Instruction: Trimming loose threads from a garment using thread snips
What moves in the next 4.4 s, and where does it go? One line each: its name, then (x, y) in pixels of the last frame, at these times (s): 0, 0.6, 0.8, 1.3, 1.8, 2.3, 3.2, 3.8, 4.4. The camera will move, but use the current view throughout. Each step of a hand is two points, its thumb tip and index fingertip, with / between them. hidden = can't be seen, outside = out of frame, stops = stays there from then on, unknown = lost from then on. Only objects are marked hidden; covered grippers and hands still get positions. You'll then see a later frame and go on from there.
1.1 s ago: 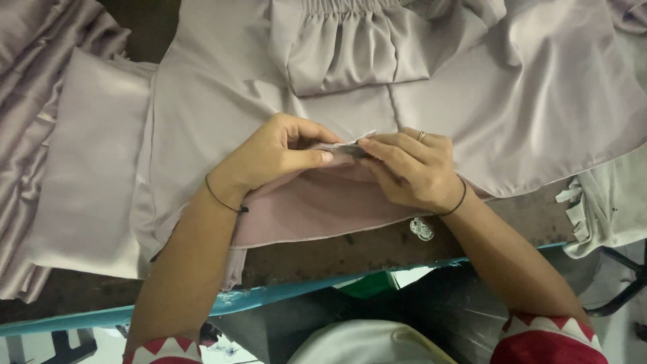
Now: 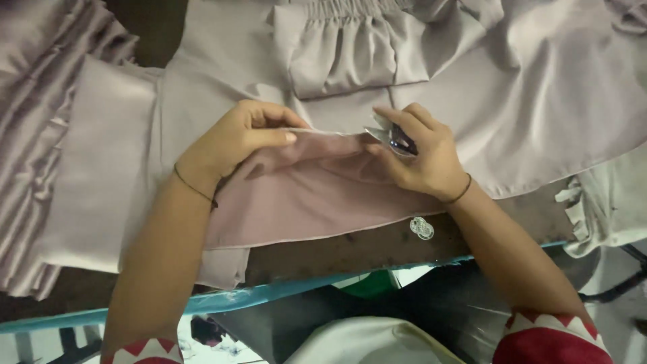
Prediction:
dark metal thread snips: (394, 139) (364, 124) (373, 120) (341, 127) (332, 131) (370, 120) (345, 135) (339, 135) (373, 134)
lilac satin garment with pink lining: (369, 113) (362, 107) stops
left hand: (300, 139)/(311, 128) (285, 131)/(310, 122) (294, 142)/(311, 131) (296, 146)/(315, 136) (301, 149)/(320, 138) (300, 149)/(321, 137) (305, 150)/(325, 137) (307, 150)/(328, 137) (302, 150)/(321, 137)
right hand: (375, 144)/(379, 112) (357, 129)/(357, 103) (363, 129)/(369, 102) (350, 131)/(342, 116) (341, 133)/(331, 120) (355, 130)/(355, 99) (338, 142)/(337, 122) (338, 140)/(335, 125) (345, 134)/(347, 126)

